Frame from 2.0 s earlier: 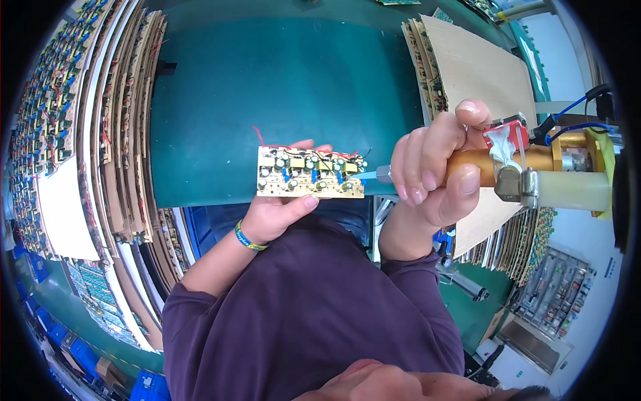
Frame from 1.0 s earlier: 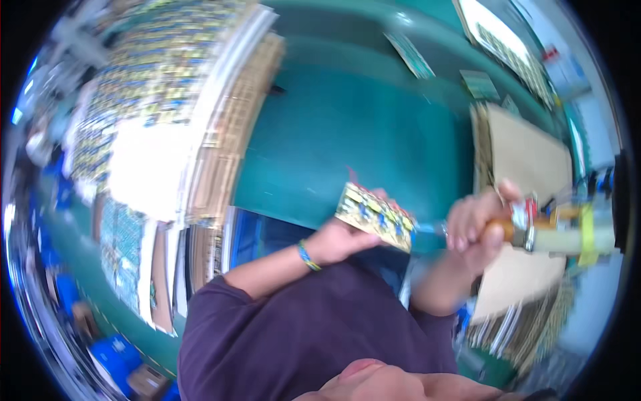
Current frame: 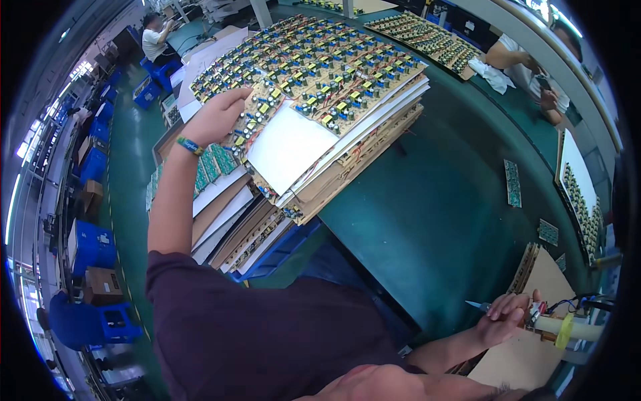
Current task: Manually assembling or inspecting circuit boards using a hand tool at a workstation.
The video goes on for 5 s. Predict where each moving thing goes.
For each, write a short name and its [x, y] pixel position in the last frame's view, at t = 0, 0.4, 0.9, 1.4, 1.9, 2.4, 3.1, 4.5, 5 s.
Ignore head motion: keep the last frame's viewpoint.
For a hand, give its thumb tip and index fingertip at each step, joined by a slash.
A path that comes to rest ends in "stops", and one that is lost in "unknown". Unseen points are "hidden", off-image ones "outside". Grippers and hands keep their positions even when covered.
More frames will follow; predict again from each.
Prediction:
gold glue dispenser with blue nozzle: [521, 316] [523, 314] [521, 314] [521, 315] [524, 313] [527, 323] [523, 332] [517, 336] [517, 336]
green-backed circuit board: [513, 183] [513, 183] [513, 183] [513, 183] [513, 183] [513, 183] [513, 183] [570, 182] [552, 170]
green-backed circuit board: [548, 233] [548, 233] [548, 233] [548, 233] [548, 233] [548, 233] [548, 233] [574, 174] [553, 172]
green-backed circuit board: [561, 263] [561, 263] [561, 263] [561, 263] [561, 263] [561, 263] [561, 263] [561, 263] [569, 238]
left hand: [243, 103]/[248, 94] [248, 131]/[237, 98] [239, 160]/[219, 122] [259, 160]/[233, 118] [248, 152]/[228, 117] [245, 146]/[223, 116] [551, 240]/[557, 241] [523, 219]/[532, 210] [524, 227]/[533, 215]
right hand: [520, 310]/[537, 286] [522, 308]/[538, 286] [519, 310]/[536, 287] [519, 307]/[536, 285] [520, 305]/[535, 283] [514, 303]/[530, 286] [515, 327]/[535, 316] [572, 275]/[572, 279] [560, 288]/[563, 290]

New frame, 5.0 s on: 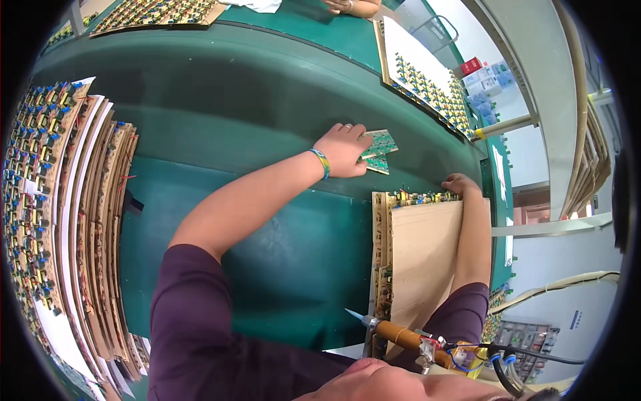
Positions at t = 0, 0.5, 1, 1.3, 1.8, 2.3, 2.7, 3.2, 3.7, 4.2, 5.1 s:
green-backed circuit board: [374, 163] [375, 168] [371, 165] [360, 169] [366, 164] [334, 159] [355, 166] [353, 252] [436, 328] [428, 300] [466, 281]
green-backed circuit board: [378, 143] [378, 148] [371, 147] [362, 149] [366, 148] [360, 142] [359, 145] [381, 197] [462, 272] [465, 263] [470, 249]
green-backed circuit board: [450, 182] [448, 177] [447, 182] [442, 166] [405, 161] [410, 169] [416, 162] [482, 197] [504, 220] [488, 215] [481, 220]
left hand: [360, 164]/[366, 143] [361, 170]/[371, 143] [357, 165]/[362, 140] [350, 167]/[357, 142] [347, 160]/[352, 137] [354, 160]/[362, 136] [352, 150]/[359, 133] [311, 134]/[328, 135] [364, 205]/[374, 203] [362, 204]/[374, 201] [369, 211]/[373, 193]
right hand: [444, 183]/[448, 181] [446, 183]/[449, 169] [436, 171]/[436, 156] [439, 182]/[445, 159] [424, 176]/[418, 150] [421, 181]/[412, 149] [432, 165]/[438, 159] [487, 193]/[489, 203] [499, 227]/[501, 228] [483, 223]/[493, 219] [480, 238]/[489, 236]

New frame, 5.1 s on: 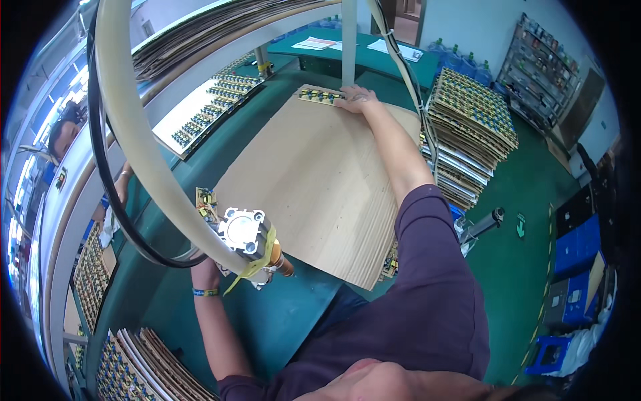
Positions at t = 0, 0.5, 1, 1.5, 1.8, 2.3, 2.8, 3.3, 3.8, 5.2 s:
green-backed circuit board: [207, 216] [252, 173] [284, 169] [281, 165] [273, 159] [285, 142] [302, 100] [315, 87] [319, 87] [207, 284]
green-backed circuit board: [204, 197] [247, 132] [285, 131] [280, 129] [252, 136] [282, 111] hidden hidden hidden hidden
green-backed circuit board: [320, 96] [313, 96] [313, 78] [310, 89] [309, 87] [309, 87] [309, 87] hidden hidden hidden
left hand: [211, 235]/[209, 225] [242, 161]/[256, 152] [276, 159]/[286, 151] [274, 155]/[279, 147] [267, 145]/[249, 135] [293, 161]/[269, 119] [263, 204]/[258, 176] [264, 215]/[272, 212] [263, 221]/[273, 214] [211, 299]/[185, 278]
right hand: [334, 103]/[342, 88] [322, 104]/[326, 92] [320, 85]/[325, 73] [312, 92]/[316, 80] [261, 146]/[260, 134] [279, 133]/[279, 129] [292, 120]/[295, 95] [313, 94]/[310, 76] [317, 93]/[310, 76] [333, 231]/[308, 206]

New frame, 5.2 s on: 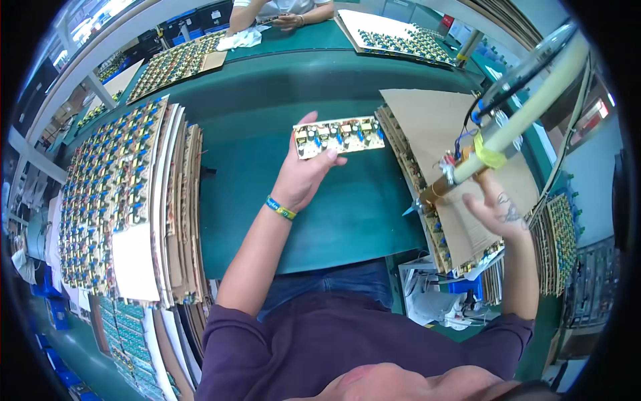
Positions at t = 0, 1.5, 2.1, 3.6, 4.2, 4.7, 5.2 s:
gold glue dispenser with blue nozzle: [448, 182] [397, 185] [395, 192] [389, 194] [384, 200] stops
green-backed circuit board: [339, 136] [312, 238] [313, 243] [322, 247] [324, 247] stops
left hand: [335, 150]/[317, 115] [311, 251]/[298, 213] [314, 257]/[301, 217] [323, 261]/[311, 222] [325, 263]/[315, 222] [328, 264]/[321, 224] [328, 266]/[323, 225]
right hand: [467, 200]/[464, 167] [398, 191]/[374, 141] [399, 199]/[378, 146] [400, 199]/[374, 140] [399, 211]/[373, 164] [398, 204]/[366, 144] [398, 214]/[369, 168]

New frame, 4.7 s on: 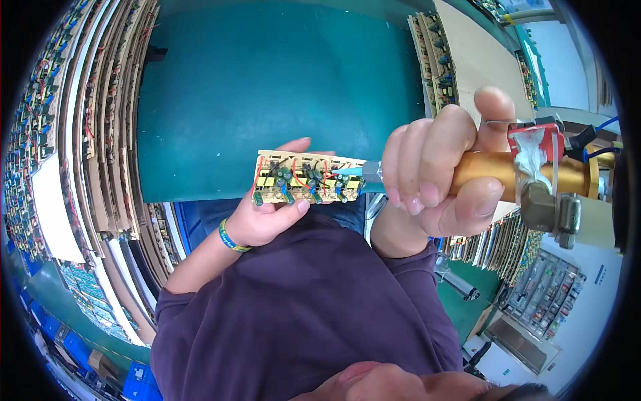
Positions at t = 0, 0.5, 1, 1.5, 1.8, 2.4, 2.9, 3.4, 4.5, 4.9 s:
gold glue dispenser with blue nozzle: [493, 175] [490, 182] [495, 139] [494, 104] [488, 101] [517, 155] [518, 193] [514, 177] [510, 180] [505, 183]
green-backed circuit board: [309, 178] [311, 180] [291, 162] [295, 160] [291, 151] [319, 151] [328, 175] [328, 169] [332, 173] [334, 177]
left hand: [308, 200]/[307, 138] [308, 203]/[311, 141] [291, 188]/[283, 128] [288, 187]/[289, 129] [288, 174]/[282, 117] [317, 175]/[312, 120] [323, 198]/[324, 141] [325, 195]/[324, 135] [330, 201]/[327, 138] [328, 202]/[333, 146]
right hand: [509, 203]/[479, 57] [494, 213]/[476, 101] [504, 129]/[515, 78] [506, 85]/[508, 67] [481, 97]/[475, 45] [520, 166]/[503, 49] [515, 192]/[486, 60] [503, 175]/[474, 62] [513, 192]/[494, 61] [501, 188]/[482, 85]

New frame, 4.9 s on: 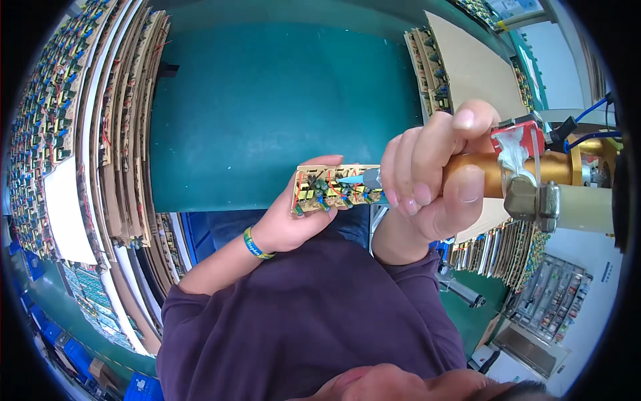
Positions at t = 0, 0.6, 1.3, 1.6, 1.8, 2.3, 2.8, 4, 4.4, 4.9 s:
gold glue dispenser with blue nozzle: [487, 174] [494, 181] [488, 195] [491, 197] [485, 192] [478, 193] [489, 190] [480, 196] stops
left hand: [334, 211]/[337, 159] [335, 212]/[337, 161] [345, 218]/[348, 165] stops
right hand: [484, 179]/[462, 93] [491, 191]/[465, 84] [490, 212]/[466, 109] [502, 222]/[478, 70] [496, 218]/[474, 69] [492, 223]/[471, 116] [503, 214]/[482, 79] [487, 214]/[473, 108] [481, 217]/[471, 138] [490, 214]/[475, 111]

